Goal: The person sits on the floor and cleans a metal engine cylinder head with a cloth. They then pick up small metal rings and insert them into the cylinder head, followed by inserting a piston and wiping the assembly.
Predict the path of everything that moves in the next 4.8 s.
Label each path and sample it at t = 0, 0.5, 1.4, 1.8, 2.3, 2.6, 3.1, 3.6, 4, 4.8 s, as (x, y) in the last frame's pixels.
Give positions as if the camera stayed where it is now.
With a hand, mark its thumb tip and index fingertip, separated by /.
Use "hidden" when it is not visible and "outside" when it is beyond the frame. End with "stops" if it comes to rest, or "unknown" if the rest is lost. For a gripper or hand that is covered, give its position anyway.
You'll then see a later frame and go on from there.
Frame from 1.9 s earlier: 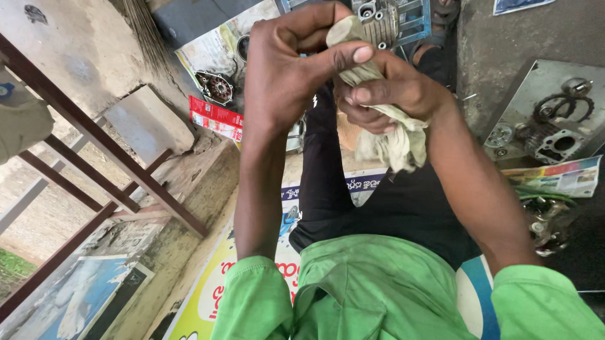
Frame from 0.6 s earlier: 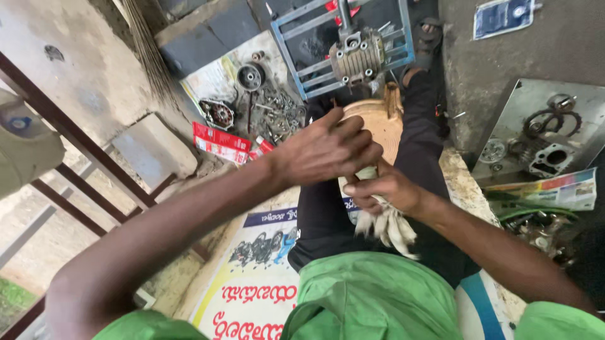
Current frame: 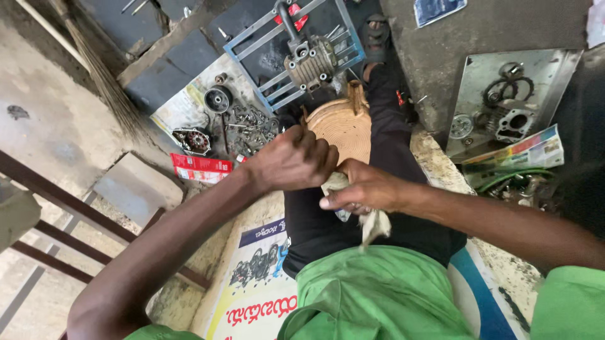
off-white cloth rag: (346, 196) (346, 190) (336, 193) (341, 195) (345, 162) (348, 138) (323, 100) (318, 97) (316, 95) (310, 90)
left hand: (318, 161)/(313, 154) (329, 185)/(325, 162) (330, 205)/(323, 188) (321, 191)/(317, 185) (336, 149)/(331, 143) (345, 132)/(345, 119) (286, 32)/(276, 20) (287, 28)/(276, 14) (330, 35)/(318, 18) (320, 25)/(320, 9)
right hand: (333, 204)/(345, 195) (353, 180)/(352, 169) (333, 207)/(352, 197) (330, 214)/(340, 200) (341, 154)/(344, 160) (337, 132)/(338, 131) (321, 103)/(326, 97) (315, 96)/(320, 91) (311, 93)/(317, 88) (307, 80)/(313, 84)

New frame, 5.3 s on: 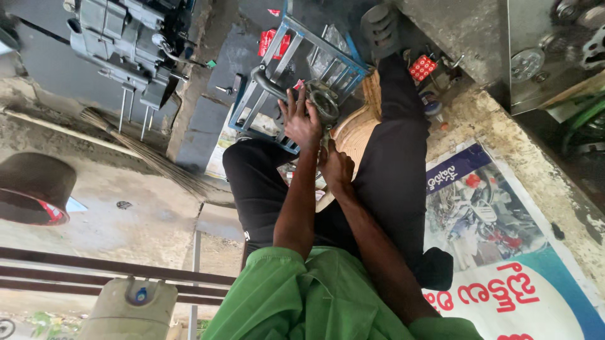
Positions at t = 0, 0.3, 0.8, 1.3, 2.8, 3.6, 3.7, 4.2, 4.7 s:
right hand: (319, 142)/(329, 132) (320, 144)/(330, 133) (321, 141)/(324, 133) (330, 134)/(327, 142) (334, 153)/(338, 153) (322, 142)/(329, 147) (321, 143)/(328, 147) (322, 148)/(328, 151) (324, 146)/(325, 146)

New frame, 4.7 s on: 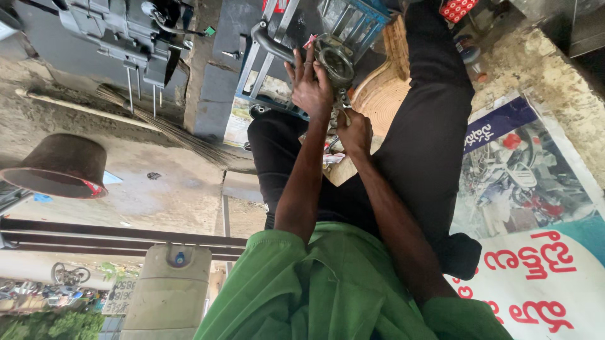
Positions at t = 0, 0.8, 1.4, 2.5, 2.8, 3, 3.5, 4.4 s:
off-white cloth rag: (341, 110) (342, 115) (351, 129) (364, 190) (357, 28) (352, 51) (391, 192) (396, 186)
left hand: (315, 54)/(308, 35) (314, 53)/(307, 33) (319, 58)/(311, 40) (319, 62)/(307, 46) (275, 83)/(270, 68) (288, 127)/(286, 111) (391, 164)/(381, 158) (344, 127)/(336, 125)
right hand: (339, 112)/(341, 112) (346, 103)/(342, 112) (358, 110)/(349, 120) (404, 154)/(403, 119) (400, 4)/outside (383, 21)/(379, 4) (405, 152)/(392, 148) (363, 77)/(352, 78)

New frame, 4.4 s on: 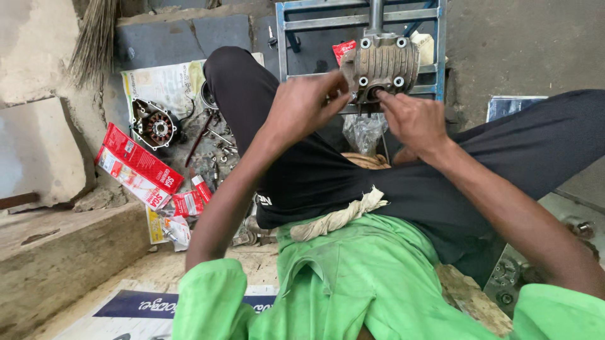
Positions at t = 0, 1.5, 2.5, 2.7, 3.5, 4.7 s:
off-white cloth rag: (338, 217) (338, 217) (338, 217) (338, 217) (324, 223) (383, 158)
left hand: (349, 96)/(341, 88) (367, 72)/(356, 53) (381, 84)/(352, 57) (380, 81)/(352, 53) (311, 157)/(302, 153) (339, 129)/(338, 118)
right hand: (384, 108)/(378, 96) (375, 94)/(379, 94) (381, 86)/(416, 82) (381, 76)/(408, 77) (338, 224)/(328, 204) (369, 194)/(370, 177)

